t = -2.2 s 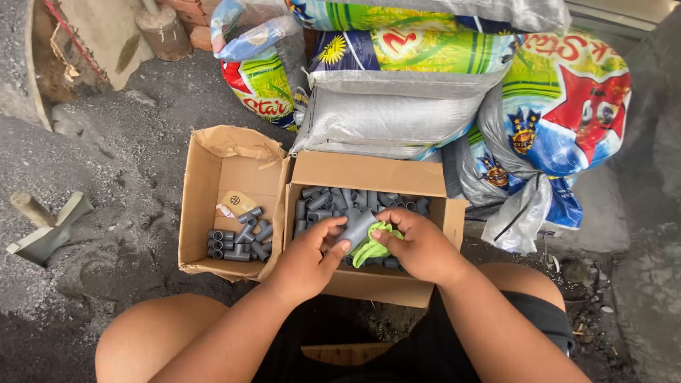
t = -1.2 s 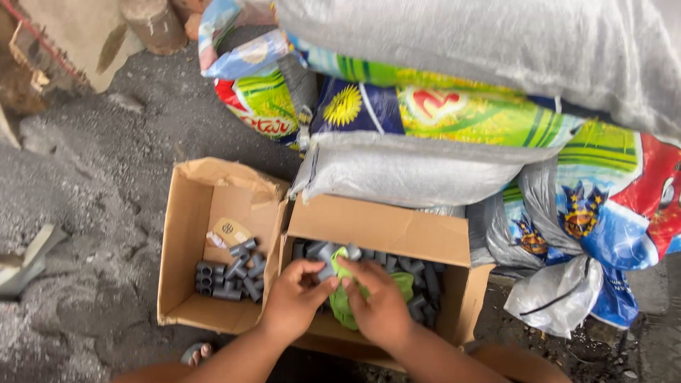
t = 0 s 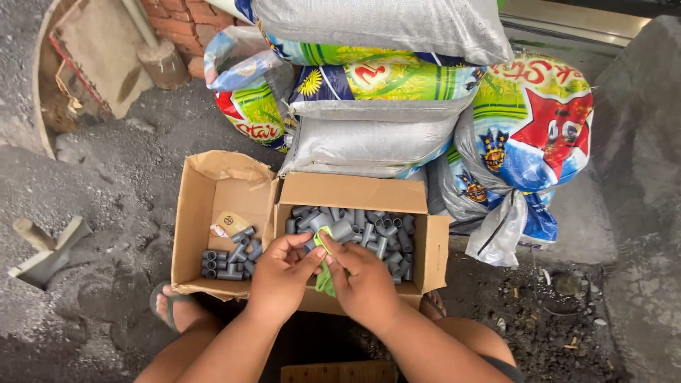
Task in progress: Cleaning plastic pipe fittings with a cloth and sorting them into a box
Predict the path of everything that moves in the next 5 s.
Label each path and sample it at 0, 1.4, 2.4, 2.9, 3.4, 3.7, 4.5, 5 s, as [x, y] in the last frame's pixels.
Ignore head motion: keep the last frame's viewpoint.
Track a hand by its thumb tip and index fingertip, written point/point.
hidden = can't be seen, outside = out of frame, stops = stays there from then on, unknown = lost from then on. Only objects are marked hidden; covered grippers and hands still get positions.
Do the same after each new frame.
green cloth: [325, 266] [335, 264] [332, 262] [335, 263] [332, 267] [329, 270] [338, 258] [332, 265]
gray plastic tee fitting: [329, 229] [344, 221] [332, 225] [334, 224] [333, 225] [328, 224] [337, 224] [333, 228]
left hand: [321, 251]/[313, 239] [334, 231]/[330, 211] [331, 229]/[327, 215] [333, 232]/[324, 214] [330, 229]/[320, 225] [325, 226]/[313, 228] [338, 235]/[327, 215] [332, 234]/[319, 227]
right hand: [328, 262]/[322, 234] [347, 238]/[339, 224] [336, 237]/[341, 220] [354, 225]/[347, 212] [340, 239]/[332, 228] [336, 243]/[330, 238] [355, 219]/[356, 214] [344, 233]/[338, 225]

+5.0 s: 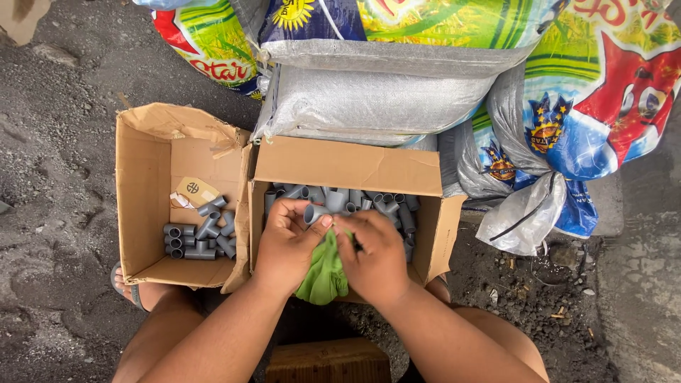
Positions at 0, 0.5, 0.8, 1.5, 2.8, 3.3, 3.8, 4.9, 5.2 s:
left hand: [324, 220]/[308, 208] [326, 214]/[317, 222] [317, 211]/[323, 216] [319, 215]/[328, 207] [315, 224]/[323, 203] [321, 229]/[320, 207] [330, 230]/[329, 208] [318, 218]/[320, 200] [313, 214]/[314, 194]
right hand: [340, 227]/[333, 219] [339, 223]/[335, 207] [337, 231]/[332, 212] [353, 215]/[348, 201] [346, 216]/[343, 210] [346, 219]/[341, 213] [354, 221]/[348, 217] [344, 218]/[341, 213] [357, 214]/[349, 215]

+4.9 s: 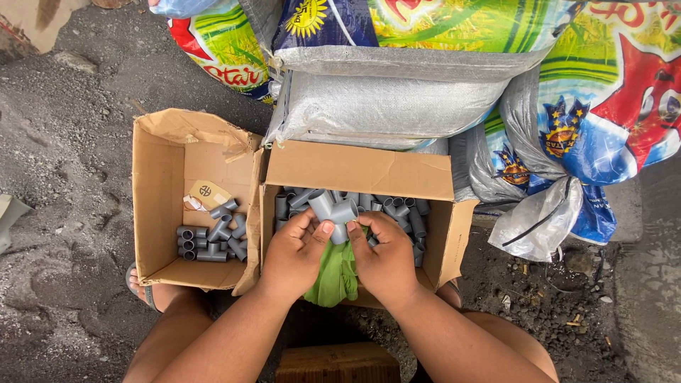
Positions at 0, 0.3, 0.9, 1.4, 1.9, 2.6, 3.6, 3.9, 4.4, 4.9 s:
green cloth: [333, 273] [334, 266] [334, 272] [334, 261] [329, 260] [455, 219] [421, 227] [409, 232] [425, 232] [408, 227]
gray plastic tee fitting: [333, 214] [328, 209] [331, 214] [320, 222] [227, 243] hidden hidden hidden hidden hidden
gray plastic tee fitting: hidden hidden hidden hidden hidden hidden [347, 219] [353, 216] [325, 215] [321, 204]
left hand: [329, 222]/[331, 205] [324, 219]/[325, 199] [333, 228]/[328, 210] [322, 231]/[317, 222] [228, 244]/[220, 247] [312, 242]/[305, 231] [354, 220]/[341, 213] [343, 203]/[354, 204] [322, 212]/[318, 199] [323, 207]/[316, 193]
right hand: [355, 223]/[353, 218] [368, 219]/[360, 220] [354, 221]/[357, 219] [359, 213]/[362, 212] [371, 196]/[372, 195] [514, 182]/[518, 186] [452, 193]/[448, 194] [426, 202]/[419, 199] [349, 222]/[344, 215] [336, 215]/[335, 196]

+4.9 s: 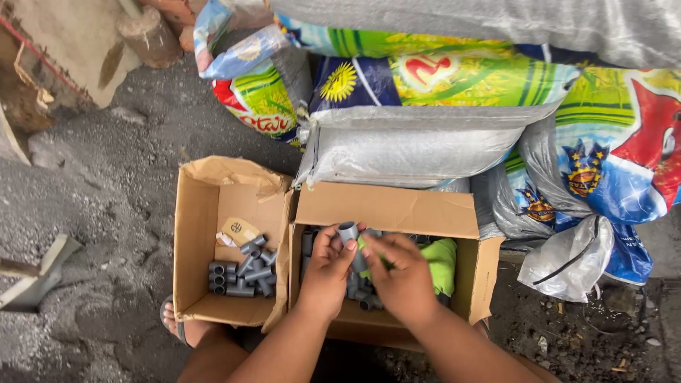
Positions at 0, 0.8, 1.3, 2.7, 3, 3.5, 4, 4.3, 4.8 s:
gray plastic tee fitting: [349, 240] [353, 249] [349, 256] [354, 248] [351, 252] [357, 246] [357, 246] [352, 255] [358, 254]
left hand: [351, 244]/[344, 229] [337, 238]/[350, 228] [323, 233]/[360, 228] [318, 237]/[352, 231] [330, 236]/[354, 233] [325, 239]/[346, 229] [326, 243]/[343, 230] [326, 243]/[342, 233] [377, 262]/[359, 236]
right hand: [365, 252]/[364, 234] [368, 252]/[363, 238] [369, 246]/[360, 232] [353, 268]/[342, 256] [373, 246]/[366, 231] [352, 264]/[342, 251] [356, 260]/[347, 246] [364, 246]/[358, 230] [373, 238]/[367, 223]

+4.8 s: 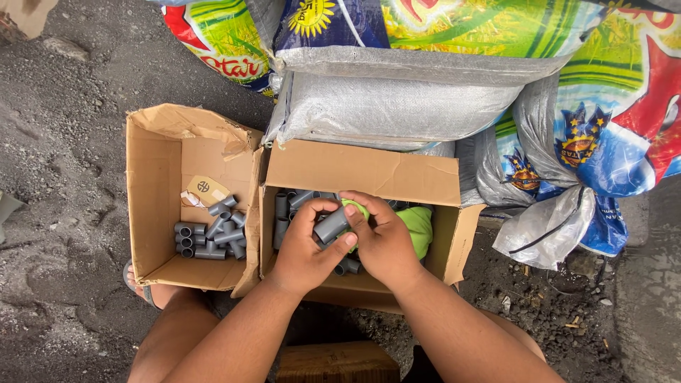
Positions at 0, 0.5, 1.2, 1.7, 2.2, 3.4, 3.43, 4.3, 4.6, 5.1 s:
left hand: [352, 234]/[333, 205] [347, 220]/[336, 195] [330, 228]/[335, 203] [331, 227]/[335, 206] [332, 225]/[340, 210] [327, 231]/[337, 213] [327, 231]/[336, 212] [323, 228]/[331, 210] [325, 229]/[329, 208] [336, 230]/[329, 208]
right hand: [349, 208]/[343, 191] [349, 208]/[342, 193] [332, 229]/[322, 214] [330, 228]/[321, 221] [343, 222]/[335, 215] [333, 229]/[330, 227] [332, 231]/[329, 229] [349, 214]/[344, 207] [352, 210]/[347, 201] [345, 216]/[336, 207]

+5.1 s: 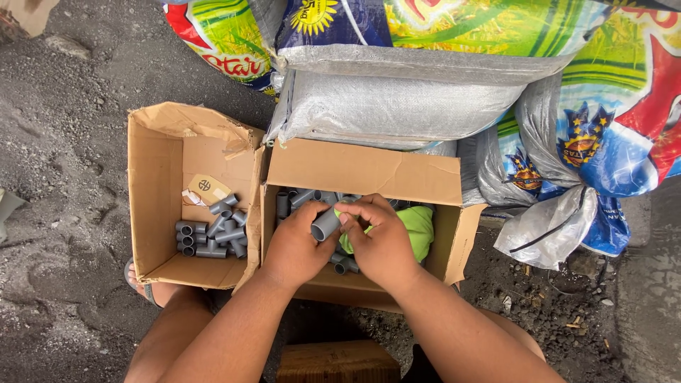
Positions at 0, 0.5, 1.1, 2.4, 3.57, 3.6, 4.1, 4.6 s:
gray plastic tee fitting: [327, 223] [328, 220] [329, 213] [317, 213] [320, 231] [320, 231] [320, 225] [315, 223]
left hand: [337, 229]/[330, 207] [344, 227]/[335, 201] [330, 221]/[336, 198] [318, 208]/[332, 208] [306, 209]/[313, 205] [307, 210]/[314, 206] [304, 211]/[316, 210] [308, 212]/[322, 212]
right hand: [346, 215]/[337, 206] [349, 216]/[340, 206] [354, 212]/[346, 201] [338, 224]/[328, 215] [331, 229]/[325, 222] [332, 227]/[328, 221] [335, 222]/[331, 217] [331, 222]/[324, 215]

